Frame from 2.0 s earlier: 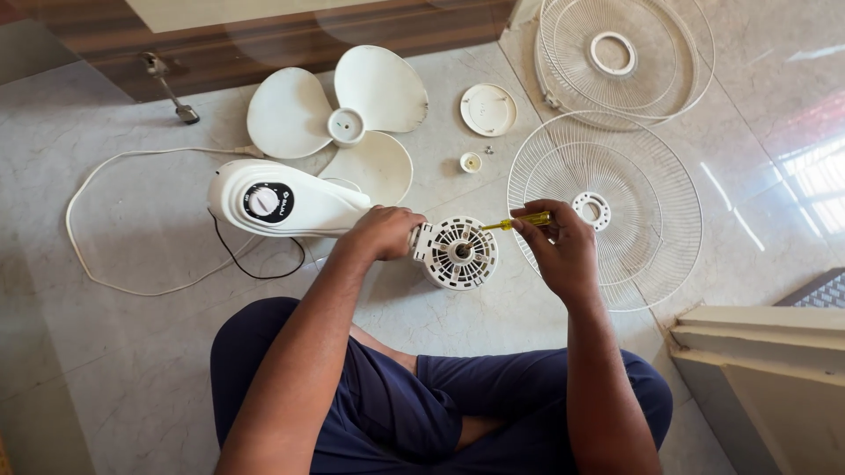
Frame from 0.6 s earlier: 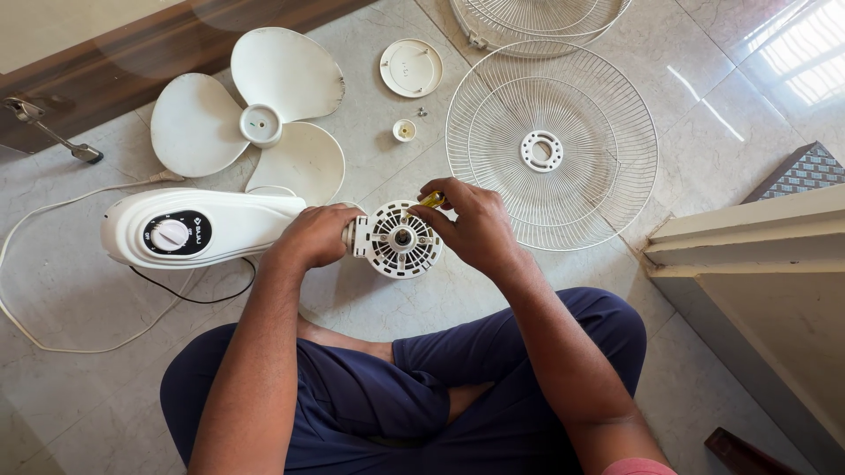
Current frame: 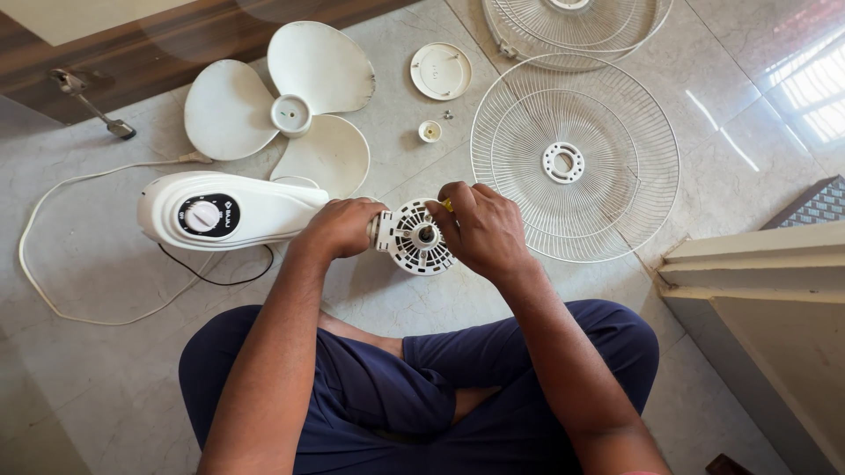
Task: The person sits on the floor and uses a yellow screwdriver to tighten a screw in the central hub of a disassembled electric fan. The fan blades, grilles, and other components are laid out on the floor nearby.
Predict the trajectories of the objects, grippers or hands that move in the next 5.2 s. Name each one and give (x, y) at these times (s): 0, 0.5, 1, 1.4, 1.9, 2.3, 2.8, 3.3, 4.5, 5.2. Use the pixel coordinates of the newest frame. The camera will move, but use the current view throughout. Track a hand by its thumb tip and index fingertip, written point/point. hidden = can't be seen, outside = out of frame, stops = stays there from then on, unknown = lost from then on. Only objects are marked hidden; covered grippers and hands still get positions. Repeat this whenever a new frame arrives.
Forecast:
yellow screwdriver: (446, 206) (450, 212) (439, 216) (435, 226) (443, 224) (439, 228) (448, 215) (448, 205) (444, 208) (450, 213)
white fan body with motor: (301, 216) (304, 223) (315, 232) (328, 229) (325, 227) (325, 229) (322, 234) (318, 247) stops
left hand: (364, 238)/(387, 214) (373, 235)/(388, 226) (376, 247)/(391, 233) (384, 245)/(396, 232) (380, 250)/(393, 234) (380, 249)/(393, 237) (380, 248)/(394, 232) (374, 252)/(392, 228) stops
right hand: (429, 206)/(447, 202) (423, 211)/(456, 212) (438, 182)/(472, 209) (430, 201)/(457, 212) (446, 195)/(453, 190) (438, 231)/(448, 209) (438, 199)/(481, 221) (427, 206)/(449, 203) (442, 206)/(453, 188) (446, 189)/(489, 221)

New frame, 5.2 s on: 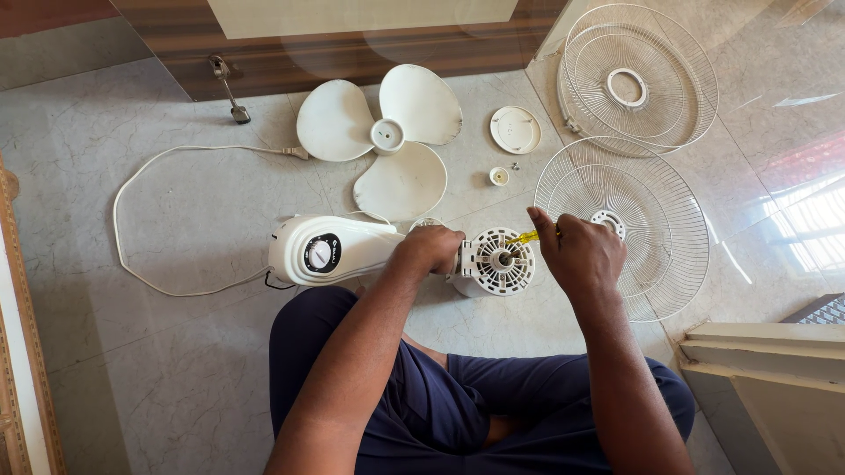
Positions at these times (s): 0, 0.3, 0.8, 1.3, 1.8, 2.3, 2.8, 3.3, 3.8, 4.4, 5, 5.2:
yellow screwdriver: (527, 237) (543, 234) (559, 250) (552, 255) (550, 257) (543, 256) (544, 248) (538, 250) (545, 251) stops
right hand: (530, 216)/(559, 251) (545, 223)/(565, 236) (569, 249)/(577, 234) (558, 260)/(559, 238) (555, 260)/(555, 240) (535, 256)/(555, 239) (545, 241)/(551, 231) (526, 238)/(540, 247) (540, 240)/(552, 223) (553, 247)/(546, 236) (550, 254)/(542, 249) (551, 253)/(544, 248)

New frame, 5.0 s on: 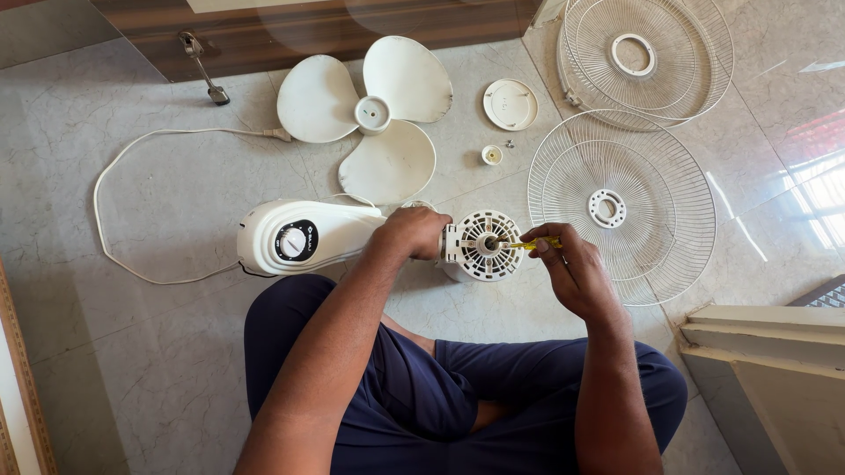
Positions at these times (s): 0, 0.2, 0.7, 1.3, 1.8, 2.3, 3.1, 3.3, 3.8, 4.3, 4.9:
yellow screwdriver: (532, 244) (532, 244) (531, 246) (532, 239) (531, 242) (526, 239) (516, 259) (513, 258) (513, 256) (508, 255) (517, 255)
right hand: (541, 241)/(533, 235) (542, 240)/(536, 234) (538, 243)/(532, 238) (533, 237)/(537, 228) (529, 223)/(552, 248) (542, 225)/(532, 227) (521, 248)/(528, 249) (516, 246)/(524, 248) (516, 243)/(527, 247) (509, 244)/(513, 232) (505, 258)/(527, 256)

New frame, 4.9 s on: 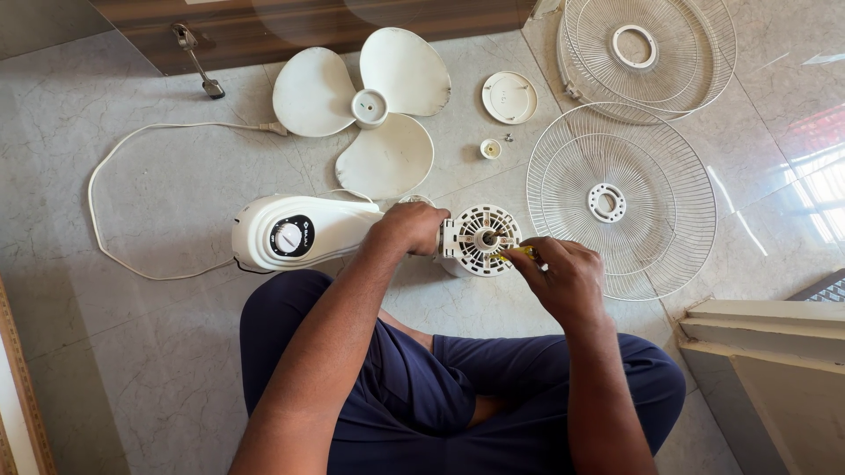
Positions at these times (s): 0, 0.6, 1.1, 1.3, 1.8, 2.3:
right hand: (506, 254)/(528, 252) (522, 238)/(518, 239) (504, 250)/(526, 249) (500, 246)/(537, 260) (509, 246)/(515, 239) (510, 261)/(517, 245)

